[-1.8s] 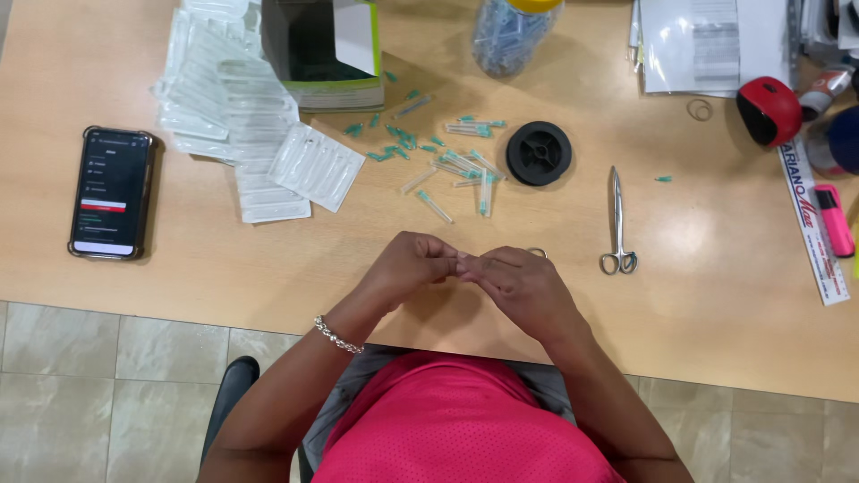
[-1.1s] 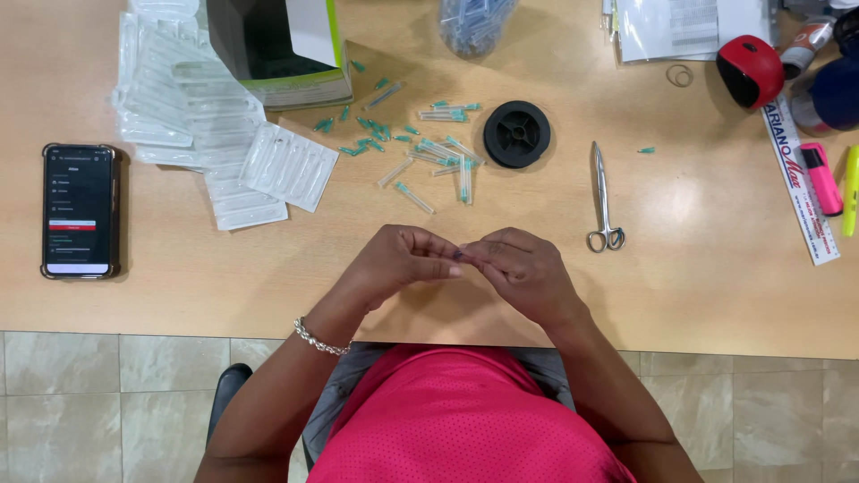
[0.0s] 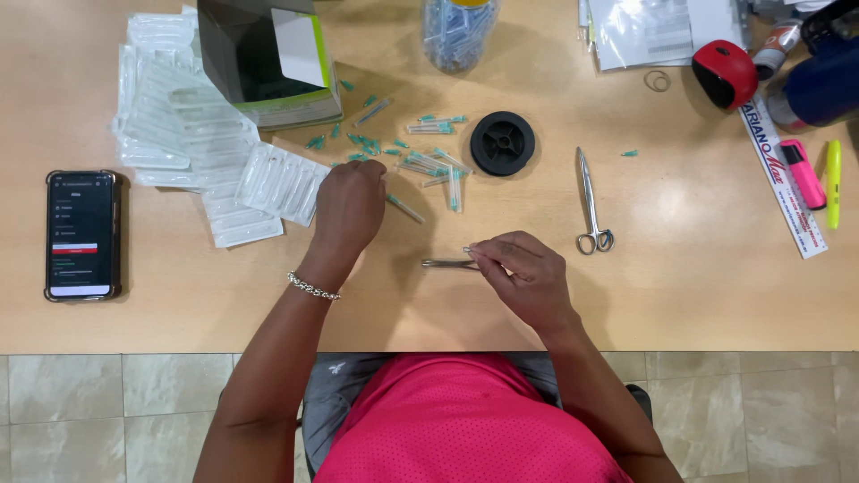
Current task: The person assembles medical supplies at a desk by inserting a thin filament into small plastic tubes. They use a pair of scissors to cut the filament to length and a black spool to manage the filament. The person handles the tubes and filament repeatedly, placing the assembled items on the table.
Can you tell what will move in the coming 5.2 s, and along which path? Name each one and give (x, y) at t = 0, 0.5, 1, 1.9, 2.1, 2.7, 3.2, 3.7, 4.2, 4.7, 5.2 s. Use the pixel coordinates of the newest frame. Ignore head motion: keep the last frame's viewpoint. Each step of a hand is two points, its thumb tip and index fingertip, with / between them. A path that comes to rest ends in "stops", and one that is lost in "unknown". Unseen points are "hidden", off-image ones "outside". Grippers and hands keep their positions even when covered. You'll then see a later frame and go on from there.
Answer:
clear plastic needle cap tube: (391, 170) (421, 228) (439, 244) (440, 252) (442, 255) (444, 238) (444, 243) (448, 244) (438, 244) (443, 245) (447, 244)
needle with coiled filament: (468, 248) (477, 244) (474, 252) (467, 252) (465, 256) (463, 233) (458, 239) (463, 242) (454, 238) (458, 238) (464, 232)
left hand: (380, 186)/(380, 174) (421, 229)/(429, 220) (438, 243)/(446, 235) (448, 256)/(453, 245) (449, 263)/(454, 252) (431, 243)/(454, 227) (451, 240)/(457, 244) (466, 249)/(466, 240) (445, 242)/(447, 245) (455, 243)/(454, 245) (438, 235)/(457, 237)
right hand: (475, 250)/(472, 249) (484, 244)/(485, 242) (477, 249)/(478, 251) (471, 254)/(470, 244) (465, 259)/(466, 247) (489, 246)/(493, 214) (474, 250)/(482, 224) (468, 247)/(470, 235) (477, 247)/(475, 234) (461, 251)/(460, 249) (473, 232)/(463, 246)

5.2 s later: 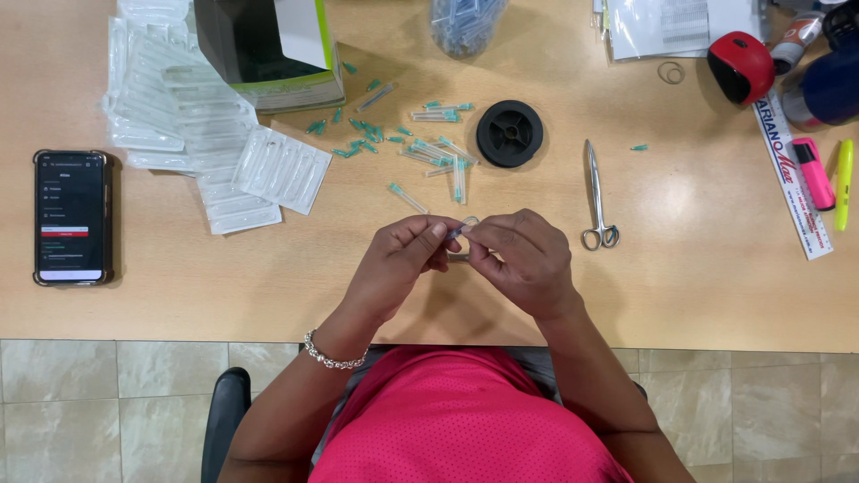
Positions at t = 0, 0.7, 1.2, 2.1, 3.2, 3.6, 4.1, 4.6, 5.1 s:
clear plastic needle cap tube: (452, 236) (454, 235) (452, 239) (461, 242) (454, 228) (443, 195) (413, 99) (387, 91) (387, 91)
needle with coiled filament: (468, 224) (472, 222) (463, 228) (465, 239) (460, 224) (450, 193) (425, 96) hidden hidden
left hand: (442, 226)/(461, 228) (442, 225)/(462, 225) (456, 238)/(457, 235) (460, 252)/(459, 254) (442, 226)/(453, 197) (430, 195)/(437, 158) (382, 200)/(358, 164) (371, 211)/(371, 189) (410, 225)/(402, 196)
right hand: (479, 224)/(469, 239) (481, 223)/(473, 238) (474, 232)/(489, 247) (466, 253)/(465, 242) (463, 228)/(464, 222) (448, 192)/(456, 187) (435, 88)/(432, 80) (460, 110)/(463, 100) (434, 215)/(429, 206)

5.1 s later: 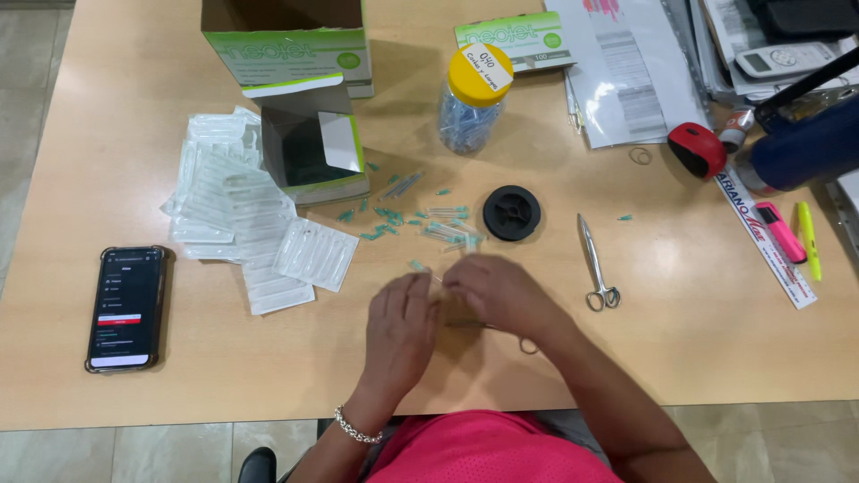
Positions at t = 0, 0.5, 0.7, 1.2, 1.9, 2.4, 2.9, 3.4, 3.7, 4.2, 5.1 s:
black filament spool: (511, 213) (511, 213) (511, 213) (511, 213) (513, 214) (511, 244) (497, 252) (523, 242) (522, 243) (554, 236) (625, 233)
needle with green hub: (419, 266) (419, 266) (419, 266) (422, 269) (471, 293) stops
clear plastic needle cap tube: (432, 274) (432, 274) (432, 274) (433, 277) (414, 251) stops
thin filament strand: hidden hidden hidden hidden hidden hidden hidden (469, 259) (484, 275) (449, 245) (517, 247)
left hand: (435, 298)/(428, 272) (469, 348)/(474, 339) (463, 356)/(467, 358) (420, 299)/(426, 286) (432, 286)/(426, 267) (478, 271)/(474, 243) (461, 274)/(471, 268) (462, 277)/(454, 249) (477, 272)/(480, 267) (357, 235)/(363, 235) (166, 189)/(171, 188)
right hand: (454, 287)/(449, 279) (477, 336)/(486, 351) (479, 339)/(484, 354) (494, 280)/(499, 284) (506, 240)/(512, 178) (497, 278)/(528, 213) (503, 258)/(521, 212) (536, 245)/(556, 214) (534, 246)/(560, 218) (558, 245)/(572, 225) (633, 247)/(641, 219)

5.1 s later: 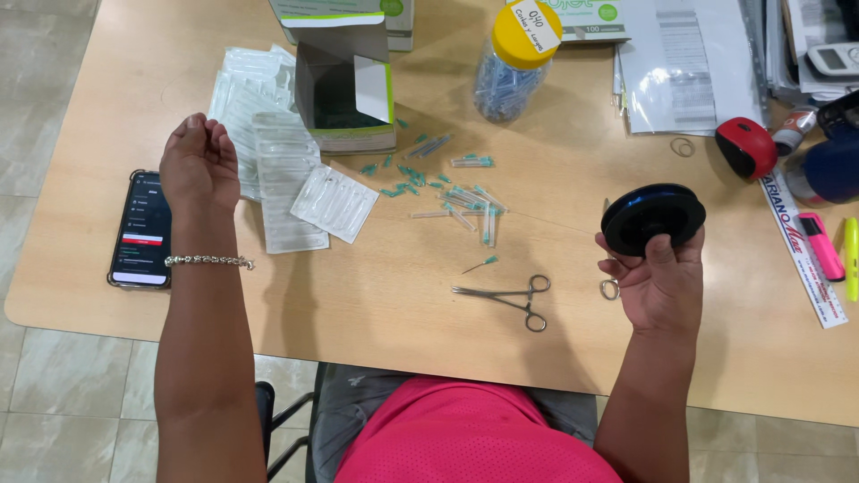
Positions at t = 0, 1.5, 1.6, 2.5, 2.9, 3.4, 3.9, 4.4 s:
black filament spool: (652, 220) (680, 233) (684, 234) (589, 231) (576, 227) (571, 224) (551, 227) (567, 208)
thin filament strand: (537, 221) (523, 217) (527, 216) (547, 262) (542, 252) (550, 255) (534, 239) (524, 219)
right hand: (658, 235)/(671, 210) (651, 240)/(679, 223) (655, 239)/(685, 222) (566, 238)/(604, 221) (555, 230)/(586, 217) (547, 229)/(578, 218) (535, 235)/(559, 221) (575, 210)/(601, 217)

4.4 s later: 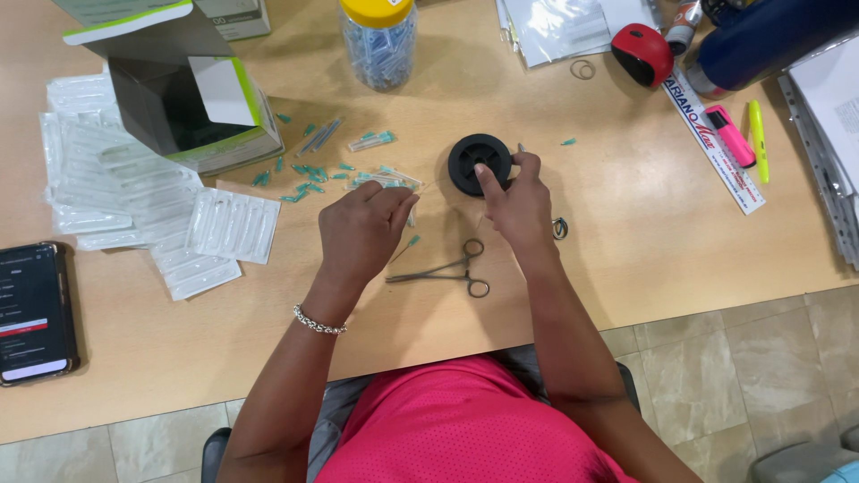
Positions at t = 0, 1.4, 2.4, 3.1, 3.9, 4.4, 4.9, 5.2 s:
steel scissors: (554, 219) (552, 195) (552, 194) (539, 205) stops
needle with green hub: (408, 246) (408, 246) (408, 246) (408, 246) (408, 246) (405, 249) (397, 238) (352, 249)
thin filament strand: (429, 190) (435, 179) (400, 183) (432, 220) (401, 260) (450, 228) (446, 243) (421, 275)
left hand: (414, 196)/(406, 195) (424, 191)/(415, 191) (391, 188)/(391, 187) (408, 224)/(409, 224) (383, 272)/(397, 262) (398, 257)/(396, 244) (403, 242)/(401, 229) (361, 247)/(365, 232)
right hand: (484, 165)/(515, 163) (522, 235)/(540, 225) (543, 233)/(565, 214) (476, 230)/(471, 218) (414, 265)/(412, 258) (468, 230)/(462, 230) (451, 244)/(451, 238) (424, 273)/(427, 270)

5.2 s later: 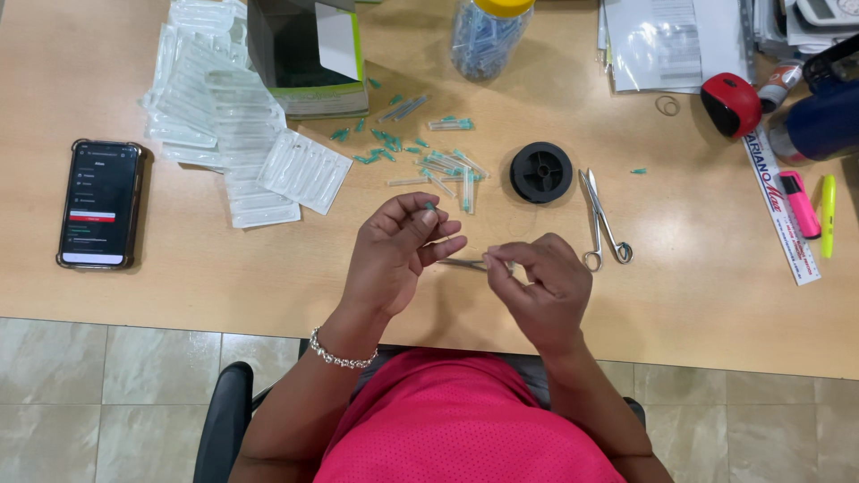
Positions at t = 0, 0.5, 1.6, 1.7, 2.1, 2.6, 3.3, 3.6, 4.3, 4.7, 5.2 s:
needle with green hub: (431, 209) (425, 215) (415, 214) (413, 217) (400, 219) (408, 211) (404, 203) (424, 202) (446, 207) (484, 230) (484, 231)
thin filament strand: (486, 252) (473, 262) (465, 259) (464, 258) (461, 258) (467, 253) (463, 246) (467, 238) (483, 242) (487, 231) hidden
left hand: (431, 214)/(436, 201) (431, 219)/(424, 213) (421, 214)/(413, 211) (423, 217)/(415, 213) (411, 218)/(403, 214) (419, 211)/(411, 207) (419, 203)/(412, 199) (438, 205)/(429, 199) (457, 214)/(446, 206) (489, 245)/(486, 237) (481, 244)/(483, 229)
right hand: (488, 252)/(495, 248) (481, 258)/(483, 262) (471, 257)/(477, 256) (469, 257)/(476, 257) (457, 266)/(475, 257) (471, 259)/(484, 252) (464, 252)/(479, 246) (468, 245)/(481, 242) (483, 246)/(494, 247) (488, 231)/(493, 221) outside

